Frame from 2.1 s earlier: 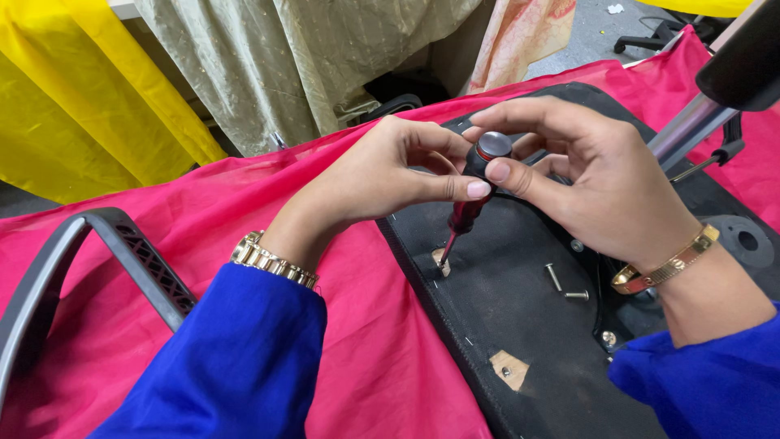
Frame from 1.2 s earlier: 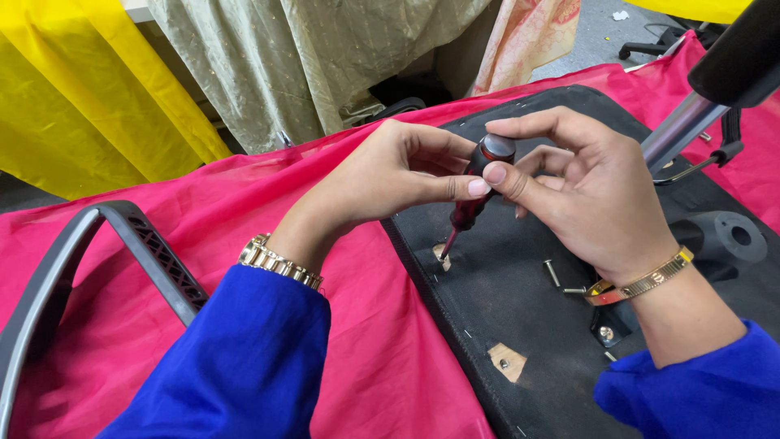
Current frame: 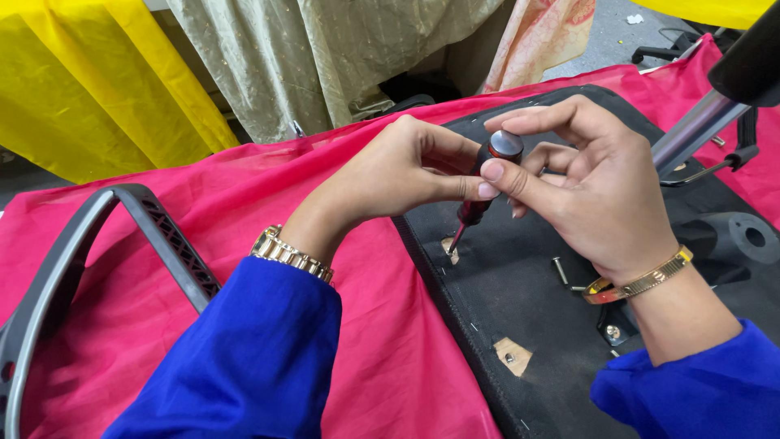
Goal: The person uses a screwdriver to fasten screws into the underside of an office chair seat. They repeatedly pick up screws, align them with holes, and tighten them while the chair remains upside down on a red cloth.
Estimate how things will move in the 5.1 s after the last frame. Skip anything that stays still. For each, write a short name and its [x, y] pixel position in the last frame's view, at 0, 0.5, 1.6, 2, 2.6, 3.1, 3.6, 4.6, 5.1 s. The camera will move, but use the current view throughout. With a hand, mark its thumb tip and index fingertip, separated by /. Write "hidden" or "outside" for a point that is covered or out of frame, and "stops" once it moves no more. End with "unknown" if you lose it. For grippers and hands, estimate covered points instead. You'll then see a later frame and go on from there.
silver screw: [448, 254] [448, 251] [462, 263] [461, 256] [454, 254] stops
left hand: [488, 193]/[498, 174] [484, 186]/[484, 164] [505, 185]/[490, 169] [508, 188]/[504, 162] [510, 181]/[505, 167] [510, 185]/[501, 136] [508, 192]/[501, 159] [515, 199]/[510, 128] [506, 190]/[504, 146]
right hand: [496, 170]/[510, 133] [496, 156]/[480, 119] [515, 148]/[488, 119] [511, 151]/[511, 117] [512, 153]/[492, 119] [519, 160]/[500, 127] [520, 160]/[504, 131] [516, 164]/[501, 122] [518, 163]/[501, 133]

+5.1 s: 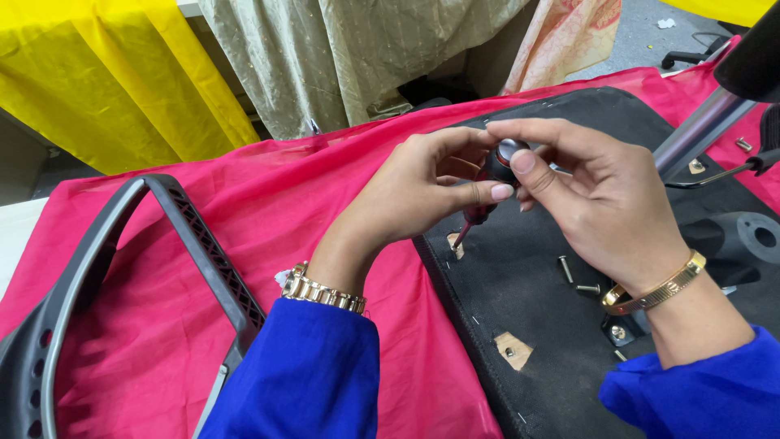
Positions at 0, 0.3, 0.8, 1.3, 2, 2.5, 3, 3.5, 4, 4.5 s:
left hand: [504, 190]/[506, 147] [511, 203]/[509, 160] [514, 203]/[501, 159] [506, 199]/[503, 156] [509, 196]/[503, 158] [503, 195]/[500, 158] [504, 193]/[494, 138] [501, 205]/[493, 153] [500, 205]/[490, 167] [506, 208]/[496, 159]
right hand: [516, 164]/[501, 134] [496, 166]/[508, 137] [501, 161]/[508, 137] [504, 167]/[513, 135] [502, 163]/[508, 141] [501, 161]/[505, 143] [498, 158]/[512, 137] [493, 167]/[502, 139] stops

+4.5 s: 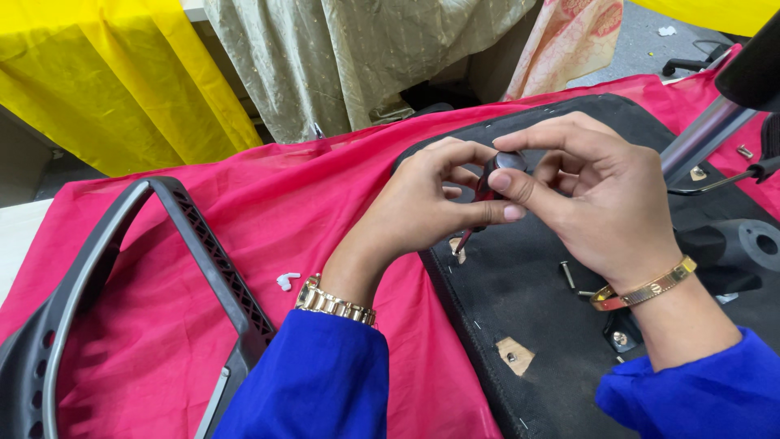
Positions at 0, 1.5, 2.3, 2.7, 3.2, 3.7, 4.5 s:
left hand: [510, 216]/[499, 167] [505, 204]/[501, 163] [502, 216]/[500, 165] [501, 203]/[503, 159] [504, 203]/[505, 155] [505, 208]/[499, 149] [510, 216]/[500, 163]
right hand: [500, 179]/[504, 144] [504, 183]/[491, 150] [500, 194]/[497, 149] [510, 194]/[497, 153] [512, 179]/[502, 147] [503, 178]/[493, 147] [504, 180]/[505, 144]

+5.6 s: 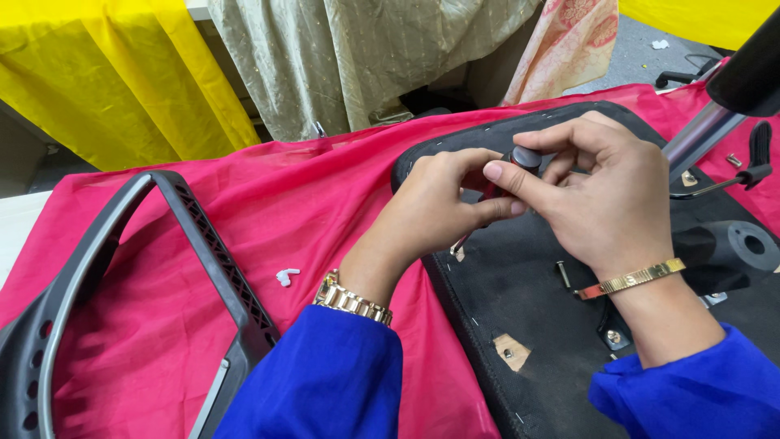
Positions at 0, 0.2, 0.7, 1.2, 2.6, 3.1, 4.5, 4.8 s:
red and black screwdriver: [489, 201] [483, 199] [479, 198] [477, 190] [476, 194] [485, 190] [493, 204] [479, 202]
left hand: [520, 210]/[507, 166] [514, 199]/[507, 168] [509, 204]/[492, 173] [506, 203]/[484, 189] [491, 222]/[490, 197] [491, 219]/[485, 202] [497, 228]/[491, 211] [487, 224]/[491, 207]
right hand: [505, 170]/[526, 142] [515, 173]/[500, 137] [501, 176]/[497, 135] [506, 155]/[496, 129] [499, 177]/[471, 137] [501, 168]/[512, 135] [492, 165]/[519, 159] [490, 182]/[472, 151]

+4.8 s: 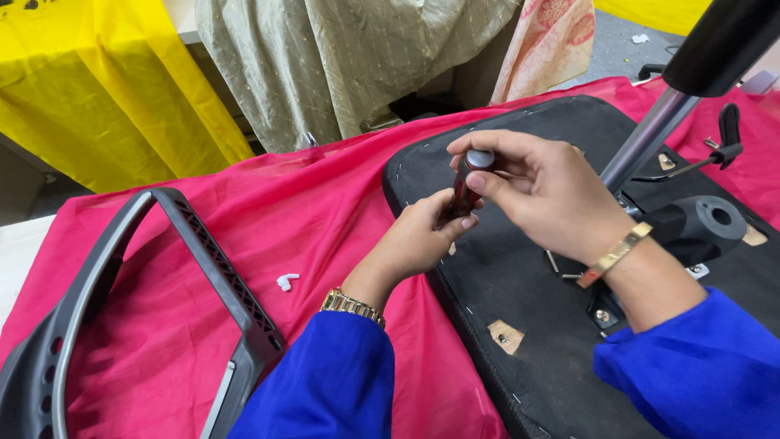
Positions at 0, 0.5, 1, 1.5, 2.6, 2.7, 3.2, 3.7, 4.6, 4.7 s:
red and black screwdriver: [463, 199] [453, 195] [556, 249] [600, 359] [736, 416] [725, 409] [712, 408] [709, 409] outside outside
silver screw: [552, 261] [548, 255] [545, 251] [543, 247] outside outside outside outside outside outside
left hand: [475, 220]/[478, 203] [461, 214]/[457, 198] [512, 259]/[499, 217] [546, 253]/[533, 246] outside outside outside outside outside/[587, 427] outside/[587, 427]
right hand: [470, 179]/[451, 151] [443, 161]/[455, 136] [538, 258]/[584, 227] [565, 343]/[593, 332] [681, 423]/[678, 424] [671, 415]/[676, 423] [666, 422]/[659, 423] [665, 432]/[650, 422] outside outside

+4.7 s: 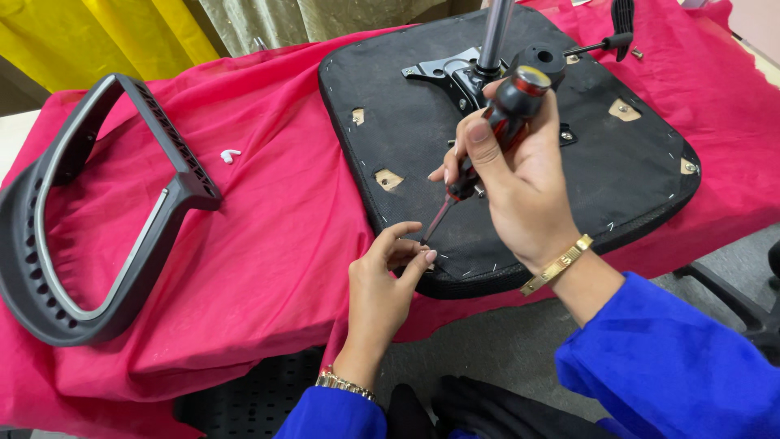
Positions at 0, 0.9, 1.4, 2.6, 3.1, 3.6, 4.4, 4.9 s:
red and black screwdriver: [480, 156] [462, 159] [458, 157] [465, 141] [441, 149] [446, 146] [438, 155] [464, 153]
left hand: [430, 253]/[420, 228] [435, 250]/[430, 242] stops
right hand: [473, 130]/[490, 91] [442, 146]/[458, 106] [426, 149]/[452, 110] [449, 109]/[466, 93] [405, 132]/[440, 80] [428, 106]/[454, 49] [404, 154]/[440, 74] [467, 130]/[483, 64]

